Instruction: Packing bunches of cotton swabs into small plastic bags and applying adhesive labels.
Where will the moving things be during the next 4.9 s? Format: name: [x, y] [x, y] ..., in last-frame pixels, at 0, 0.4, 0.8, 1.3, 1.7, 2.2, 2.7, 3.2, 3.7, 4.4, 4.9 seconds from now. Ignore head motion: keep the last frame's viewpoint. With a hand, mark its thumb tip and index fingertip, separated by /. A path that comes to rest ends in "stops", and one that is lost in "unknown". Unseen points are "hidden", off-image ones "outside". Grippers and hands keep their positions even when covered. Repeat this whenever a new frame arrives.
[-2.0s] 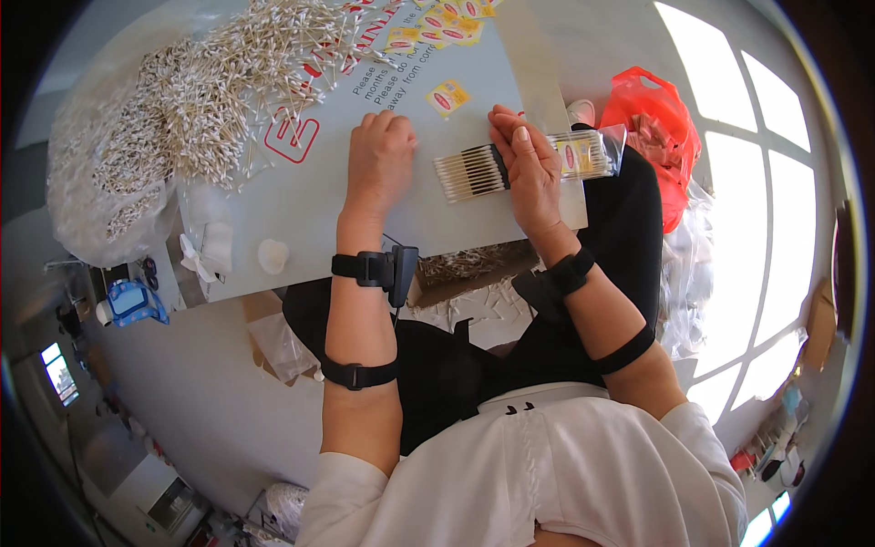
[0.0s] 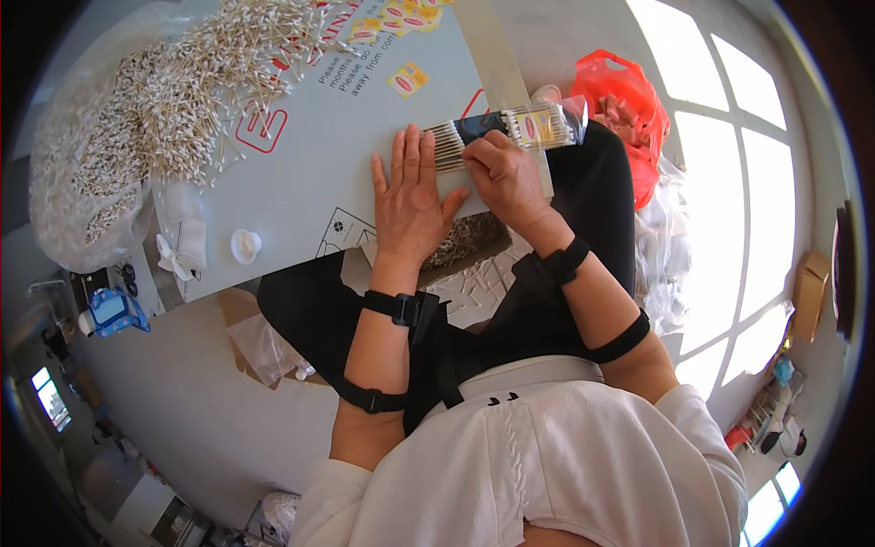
row of wooden cotton swabs: [440, 146] [441, 146] [442, 147] [443, 147] [445, 146] [444, 145] [441, 146] [464, 139] [488, 133] [477, 133] [477, 135]
small clear swab bag with yellow label: [544, 126] [544, 126] [544, 126] [544, 126] [544, 126] [544, 126] [538, 127] [531, 128] stops
right hand: [471, 160]/[468, 153] [469, 159]/[466, 151] [467, 154]/[462, 140] [466, 152]/[461, 136] [463, 163]/[459, 136] [460, 163]/[450, 122] [529, 130]/[528, 93] [524, 134]/[522, 98] [537, 125]/[532, 96] [544, 107]/[530, 90] [539, 108]/[526, 91]

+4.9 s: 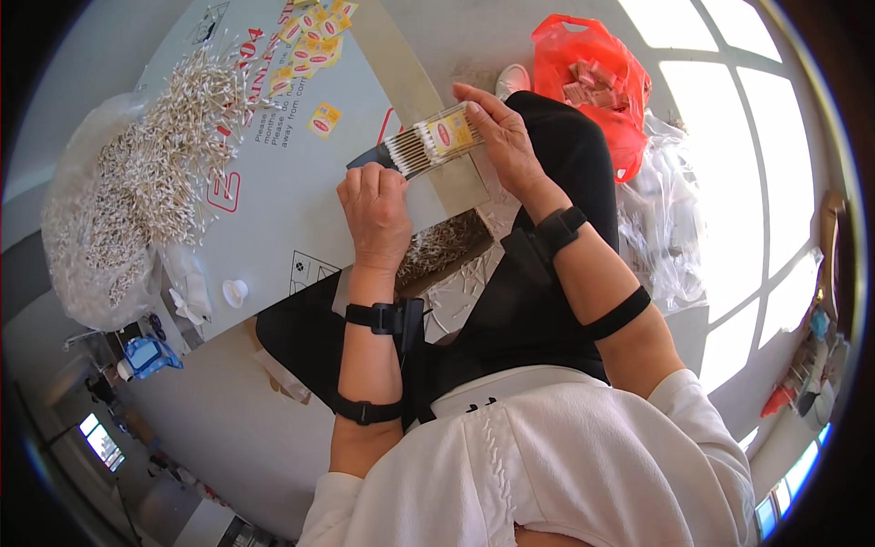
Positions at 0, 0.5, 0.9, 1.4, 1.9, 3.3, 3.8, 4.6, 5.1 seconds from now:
row of wooden cotton swabs: [410, 150] [410, 148] [440, 138] hidden hidden hidden hidden hidden hidden
small clear swab bag with yellow label: [454, 131] [451, 132] [452, 133] [461, 125] [468, 124] [491, 112] [489, 116] [533, 116] [439, 212]
left hand: [404, 184]/[400, 185] [409, 152]/[385, 131] [406, 125]/[389, 99] [412, 147]/[388, 118] [400, 145]/[384, 119] [391, 127]/[426, 118] [377, 133]/[414, 122] [417, 145]/[418, 127] [409, 223]/[412, 203]
right hand: [467, 104]/[452, 89] [474, 101]/[464, 80] [473, 100]/[454, 86] [482, 119]/[480, 97] [469, 118]/[483, 97] [467, 110]/[472, 92] [473, 107]/[474, 92] [539, 92]/[523, 88] [442, 166]/[426, 171]

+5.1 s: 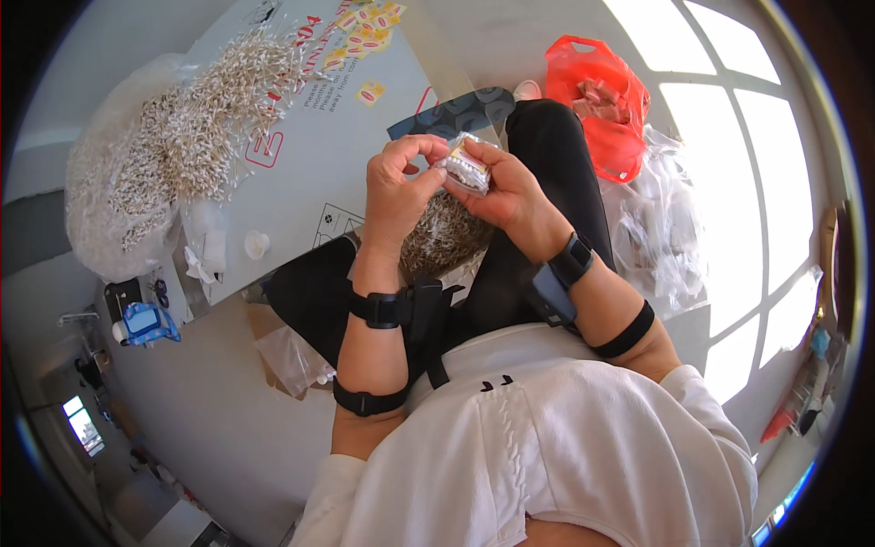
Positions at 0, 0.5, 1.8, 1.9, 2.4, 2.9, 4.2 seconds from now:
small clear swab bag with yellow label: [468, 165] [446, 180] [442, 143] stops
left hand: [442, 171]/[445, 155] [421, 176]/[424, 169] [431, 152]/[426, 145] [430, 151]/[426, 146] [437, 153]/[432, 147] [432, 141]/[429, 136] [425, 149]/[416, 143]
right hand: [469, 138]/[454, 143] [442, 155]/[424, 169] [462, 147]/[462, 138] [464, 149]/[462, 139] [461, 153]/[450, 144] [454, 141]/[450, 139] [453, 141]/[460, 133]

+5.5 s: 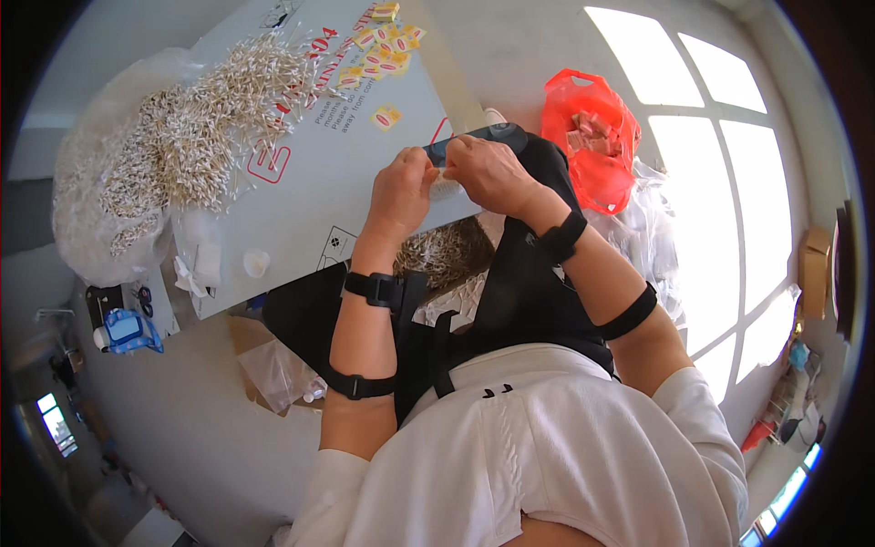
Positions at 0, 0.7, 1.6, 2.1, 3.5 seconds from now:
left hand: [432, 169]/[421, 169] [428, 179]/[426, 178] [413, 186]/[413, 181] [416, 184]/[413, 183] [440, 175]/[439, 175]

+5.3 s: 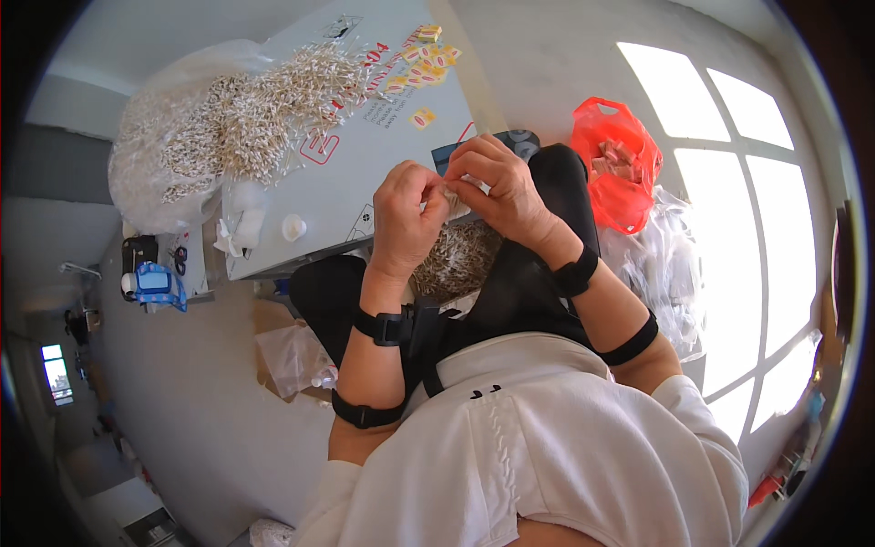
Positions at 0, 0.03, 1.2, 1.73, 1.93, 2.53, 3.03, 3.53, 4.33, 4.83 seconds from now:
small clear swab bag with yellow label: [455, 200] [455, 202] [448, 214] [463, 246] [467, 253] [467, 237] [477, 201] stops
left hand: [437, 190]/[433, 189] [436, 192]/[432, 191] [439, 270]/[393, 212] [493, 264]/[469, 225] [497, 267]/[478, 235] [503, 257]/[486, 217] [505, 220]/[500, 191] [505, 213]/[502, 190] [504, 221]/[502, 195] [499, 221]/[499, 189]
right hand: [454, 189]/[460, 179] [453, 191]/[460, 182] [462, 233]/[446, 227] [466, 252]/[447, 217] [469, 250]/[451, 216] [466, 239]/[451, 210] [478, 205]/[474, 176] [477, 210]/[472, 187] stops

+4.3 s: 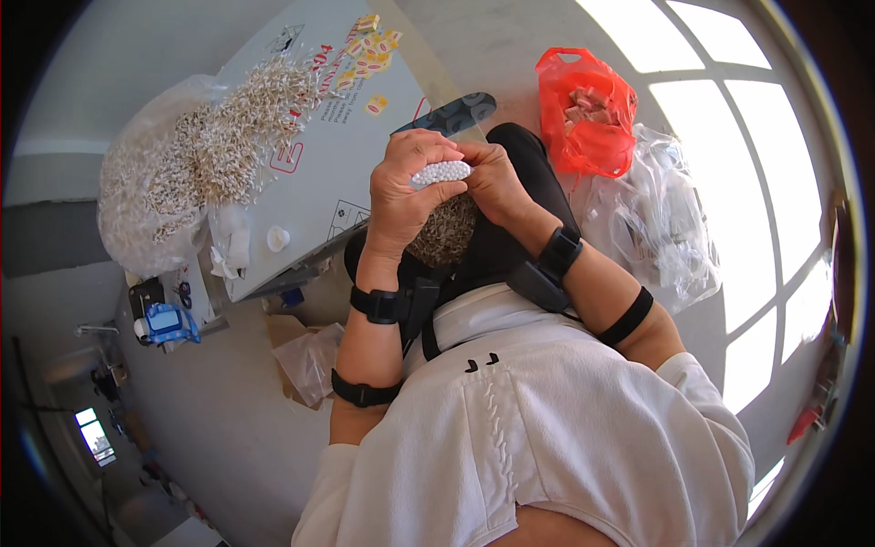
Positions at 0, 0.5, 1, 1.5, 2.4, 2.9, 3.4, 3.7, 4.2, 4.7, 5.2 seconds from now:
small clear swab bag with yellow label: [440, 174] [438, 172] [439, 160] [444, 159] [448, 159] [448, 146] stops
left hand: [464, 184]/[454, 158] [459, 185]/[450, 153] [448, 155]/[445, 142] [433, 144]/[446, 139] [457, 170]/[453, 145] [453, 158]/[456, 137] [441, 160]/[445, 133] [439, 163]/[444, 135] stops
right hand: [439, 179]/[430, 158] [434, 175]/[426, 157] [441, 163]/[435, 141] [442, 156]/[436, 143] [445, 161]/[439, 147] [445, 167]/[437, 154] [449, 158]/[442, 138] [447, 155]/[443, 136] [448, 153]/[443, 135] [449, 153]/[442, 136] [444, 157]/[438, 143]

